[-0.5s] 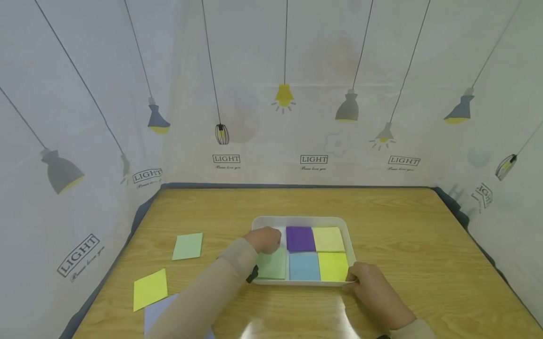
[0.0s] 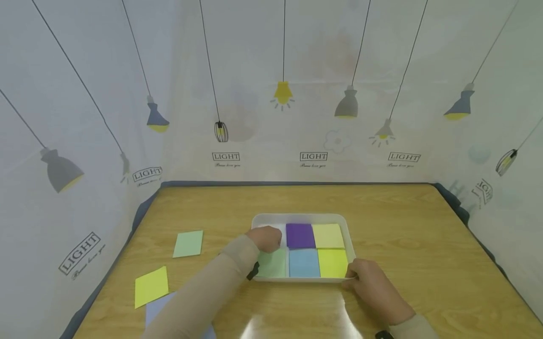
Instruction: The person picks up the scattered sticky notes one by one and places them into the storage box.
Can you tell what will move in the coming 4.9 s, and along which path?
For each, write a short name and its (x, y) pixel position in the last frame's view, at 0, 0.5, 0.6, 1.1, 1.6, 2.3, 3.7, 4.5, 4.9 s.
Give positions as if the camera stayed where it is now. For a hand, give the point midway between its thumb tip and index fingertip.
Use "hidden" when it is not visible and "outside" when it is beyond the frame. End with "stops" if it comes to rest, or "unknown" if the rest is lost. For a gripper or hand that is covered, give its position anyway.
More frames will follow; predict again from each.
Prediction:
left hand: (278, 242) (278, 240) (278, 240) (278, 241) (275, 231) (258, 226) (216, 228) (203, 231) (203, 233)

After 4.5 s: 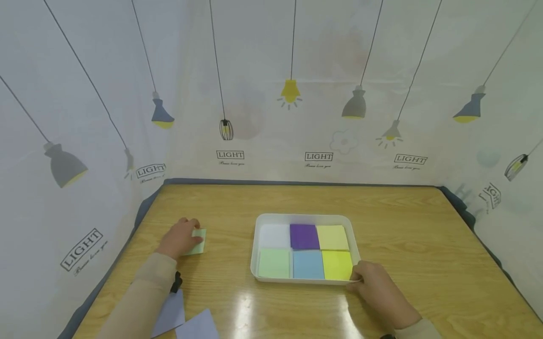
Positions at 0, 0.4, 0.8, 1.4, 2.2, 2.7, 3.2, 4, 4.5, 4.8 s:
light green sticky note: (192, 242) (192, 242) (192, 242) (191, 243) (197, 236) (207, 232) (218, 231) (240, 231) (257, 239) (266, 245)
left hand: (206, 230) (206, 231) (205, 230) (199, 226) (206, 220) (216, 216) (226, 213) (248, 215) (265, 222) (273, 227)

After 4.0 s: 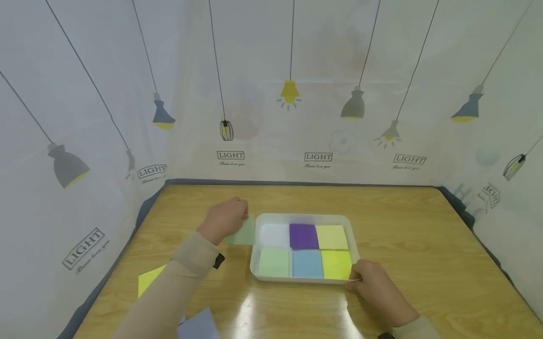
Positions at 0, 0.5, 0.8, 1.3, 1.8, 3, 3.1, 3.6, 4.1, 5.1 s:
light green sticky note: (240, 231) (256, 238) (265, 244) (271, 252) (273, 257) stops
left hand: (248, 215) (265, 222) (272, 227) (278, 233) (280, 239) (278, 246) (278, 246) (274, 238) (264, 237) (248, 241)

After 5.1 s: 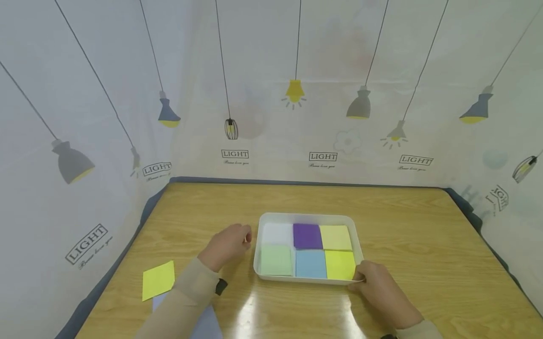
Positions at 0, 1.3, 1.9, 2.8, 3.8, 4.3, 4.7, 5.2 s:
bright yellow sticky note: (159, 281) (159, 281) (160, 281) (169, 272) (211, 247) (231, 241) (251, 238) (288, 239)
left hand: (251, 240) (196, 255) (173, 264) (179, 251) (217, 232) (236, 224) (258, 220) (293, 222)

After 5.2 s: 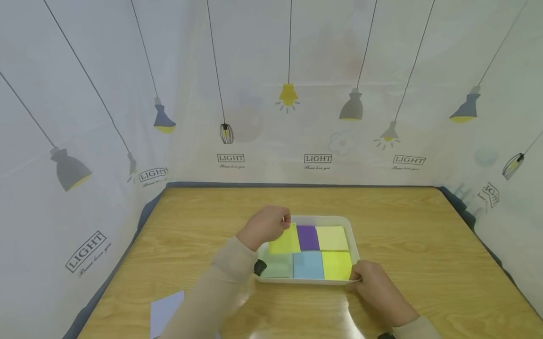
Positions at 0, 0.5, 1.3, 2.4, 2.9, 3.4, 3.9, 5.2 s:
bright yellow sticky note: (284, 240) (315, 248) (335, 257) (338, 265) stops
left hand: (289, 223) (319, 232) (331, 237) (339, 245) (325, 244) (307, 243) (290, 244) (222, 282)

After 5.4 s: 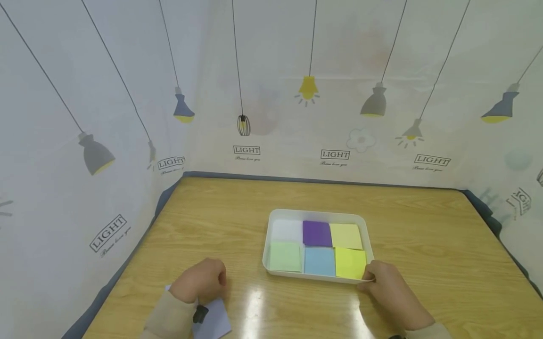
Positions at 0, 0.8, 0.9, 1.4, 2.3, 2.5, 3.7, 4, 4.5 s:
lavender sticky note: (212, 321) (212, 321) (212, 321) (209, 322) (212, 320) (219, 306) (264, 246) (277, 238) (287, 231)
left hand: (225, 283) (222, 287) (223, 287) (219, 293) (220, 288) (228, 277) (268, 223) (279, 218) (291, 214)

